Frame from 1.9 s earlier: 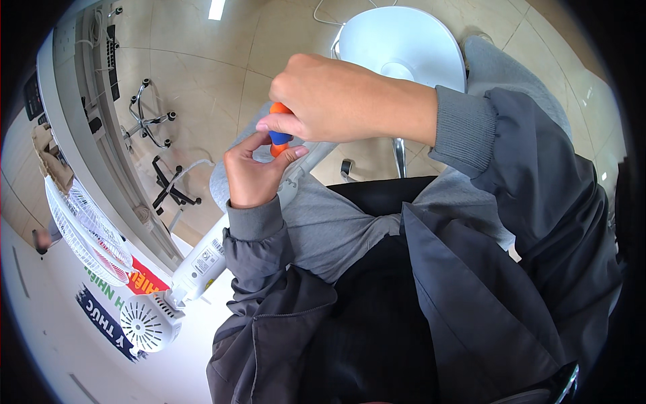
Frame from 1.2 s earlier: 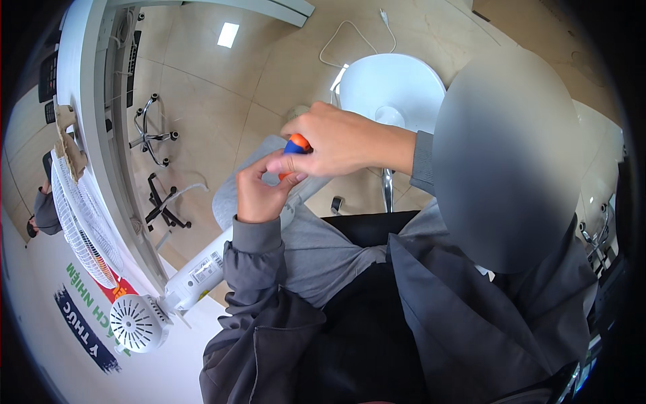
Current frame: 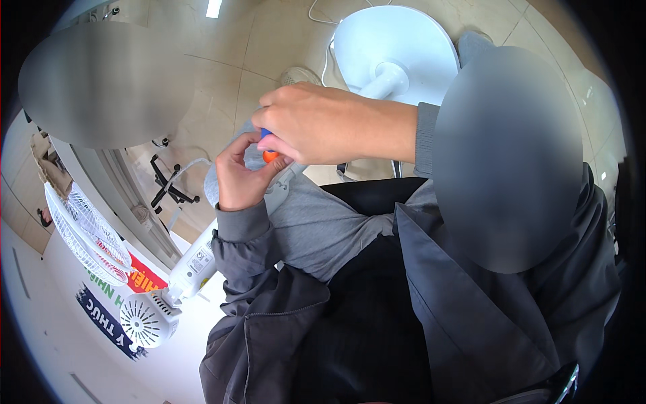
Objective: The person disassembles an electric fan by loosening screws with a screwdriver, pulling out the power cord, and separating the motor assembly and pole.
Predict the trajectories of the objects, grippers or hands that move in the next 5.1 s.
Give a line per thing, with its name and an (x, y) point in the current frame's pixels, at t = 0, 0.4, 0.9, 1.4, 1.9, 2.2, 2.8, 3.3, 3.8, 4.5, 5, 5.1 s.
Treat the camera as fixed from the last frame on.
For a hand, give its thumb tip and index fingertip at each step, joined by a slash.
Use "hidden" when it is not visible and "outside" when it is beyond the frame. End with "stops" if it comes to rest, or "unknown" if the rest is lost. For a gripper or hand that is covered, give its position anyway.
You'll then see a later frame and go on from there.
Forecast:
orange and blue screwdriver: (270, 149) (281, 139) (288, 137) (289, 136) (285, 141) (286, 145) (272, 143) (272, 153) (272, 142) (265, 143) (267, 142) (274, 146)
white pedestal fan: (204, 257) (216, 246) (218, 244) (221, 243) (217, 244) (216, 246) (205, 256) stops
left hand: (285, 155)/(272, 136) (302, 147)/(293, 131) (307, 146)/(299, 118) (309, 147)/(296, 125) (300, 152)/(292, 130) (307, 157)/(287, 128) (289, 207)/(270, 169) (285, 207)/(271, 174) stops
right hand: (272, 148)/(285, 133) (290, 143)/(279, 123) (300, 130)/(281, 119) (284, 118)/(302, 107) (294, 137)/(263, 132) (290, 134)/(315, 123) (279, 145)/(254, 124) (285, 143)/(279, 121) (293, 152)/(282, 128) (264, 151)/(252, 122) (267, 147)/(249, 110) (281, 149)/(263, 116)

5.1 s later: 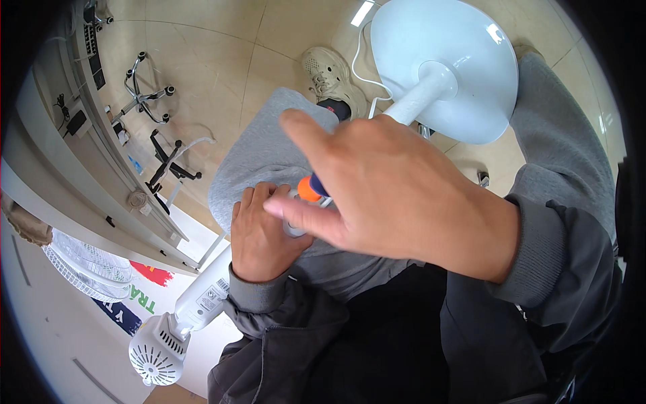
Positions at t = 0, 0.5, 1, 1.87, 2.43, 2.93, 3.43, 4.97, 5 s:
orange and blue screwdriver: (313, 187) (316, 178) (319, 173) (317, 186) (322, 186) (328, 175) (328, 108) hidden hidden
white pedestal fan: (217, 284) (217, 283) (217, 282) (217, 284) (218, 283) (216, 283) (237, 268) (254, 217) (254, 215)
left hand: (308, 225)/(292, 188) (310, 227)/(292, 188) (307, 230)/(292, 192) (305, 229)/(289, 190) (305, 228)/(290, 189) (305, 229)/(290, 189) (312, 229)/(288, 191) (277, 221)/(263, 210) (279, 219)/(264, 208)
right hand: (321, 191)/(297, 139) (324, 191)/(316, 152) (332, 197)/(318, 150) (325, 197)/(317, 165) (340, 198)/(322, 164) (339, 176)/(325, 140) (364, 95)/(302, 34) unknown

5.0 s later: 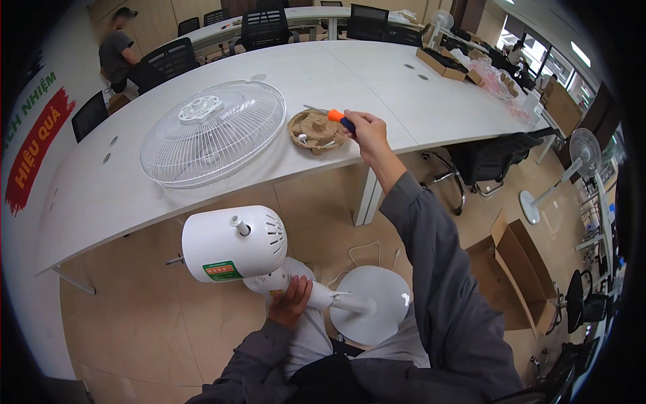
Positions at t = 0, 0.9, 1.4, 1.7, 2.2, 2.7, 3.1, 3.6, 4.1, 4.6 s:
orange and blue screwdriver: (339, 118) (324, 264) (408, 279) (428, 298) (439, 283) (449, 268) (457, 256) (463, 258) (455, 257) (440, 264)
white pedestal fan: (287, 283) (301, 278) (393, 282) (417, 289) (421, 292) (426, 292) stops
left hand: (298, 294)/(307, 281) (318, 291)/(307, 265) (398, 302)/(388, 273) (417, 308)/(414, 280) (404, 318)/(403, 285) (400, 314)/(399, 291) (399, 316)/(399, 295) stops
right hand: (344, 111)/(344, 115) (313, 302)/(317, 265) (384, 305)/(394, 270) (406, 314)/(415, 277) (415, 315)/(425, 279) (420, 316)/(430, 281) (423, 317)/(430, 282) (421, 318)/(431, 285) (421, 319)/(427, 285) (410, 318)/(415, 296)

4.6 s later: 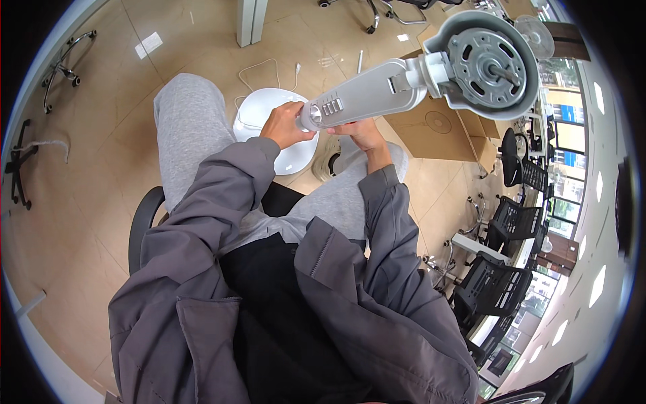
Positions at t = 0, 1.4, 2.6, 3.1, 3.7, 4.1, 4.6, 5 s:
orange and blue screwdriver: (359, 63) (355, 68) (338, 98) (332, 86) (324, 82) stops
white pedestal fan: (348, 101) (355, 104) (334, 95) (326, 84) (311, 79) (316, 76) stops
left hand: (312, 131)/(306, 111) (317, 133)/(311, 107) (332, 84)/(341, 51) (352, 102)/(349, 50) (335, 92)/(328, 30) (338, 91)/(341, 33) (336, 96)/(351, 50) (343, 91)/(351, 56)
right hand: (330, 133)/(331, 105) (327, 135)/(330, 110) (310, 127)/(320, 95) (303, 128)/(318, 99) (298, 126)/(311, 97) (300, 126)/(311, 97) (298, 124)/(310, 95) (297, 121)/(310, 94)

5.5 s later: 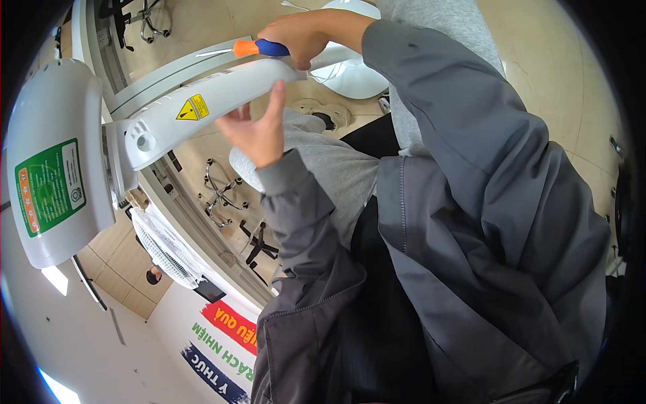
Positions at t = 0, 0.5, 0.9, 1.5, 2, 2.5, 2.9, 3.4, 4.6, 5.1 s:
orange and blue screwdriver: (252, 47) (253, 42) (251, 44) (272, 53) (279, 34) (304, 26) (324, 32) (391, 195) (372, 199) (372, 199)
white pedestal fan: (212, 97) (214, 97) (213, 102) (269, 93) (281, 54) (296, 33) (258, 38) (288, 11) (266, 28) (231, 20)
left hand: (280, 83)/(222, 84) (310, 74)/(273, 67) (308, 78)/(268, 72) (321, 86)/(292, 77) (325, 57)/(296, 51) (336, 42)/(304, 38) (313, 33)/(281, 24) (329, 48)/(295, 35) (336, 37)/(300, 31) (316, 33)/(267, 37)
right hand: (310, 69)/(278, 55) (294, 51)/(275, 45) (290, 54)/(273, 46) (303, 68)/(286, 58) (315, 50)/(292, 39) (316, 60)/(296, 31) (333, 59)/(347, 39) (405, 190)/(401, 172) (224, 64)/(211, 25) (163, 76)/(150, 50)

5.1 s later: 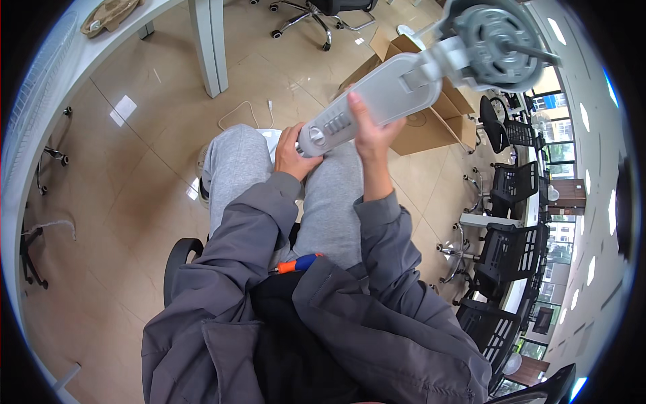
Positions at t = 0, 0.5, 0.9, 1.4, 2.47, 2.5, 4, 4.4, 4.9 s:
orange and blue screwdriver: (291, 266) (291, 266) (291, 266) hidden hidden hidden hidden (283, 264) (330, 225)
white pedestal fan: (348, 117) (414, 101) (417, 107) (403, 131) (333, 142) (333, 142) (389, 151) (428, 146) (389, 110)
left hand: (319, 153)/(304, 125) (314, 152)/(309, 142) (350, 151)/(340, 119) (358, 162)/(340, 127) (339, 154)/(316, 161) (337, 155)/(315, 160) (341, 144)/(323, 152) (348, 135)/(335, 150) (330, 137)/(328, 136)
right hand: (349, 95)/(364, 87) (442, 58)/(453, 42) (464, 73)/(459, 52) (441, 153)/(446, 78) (361, 114)/(351, 111) (360, 116)/(351, 113) (360, 221)/(366, 214) (299, 255)/(297, 250) (344, 202)/(334, 213)

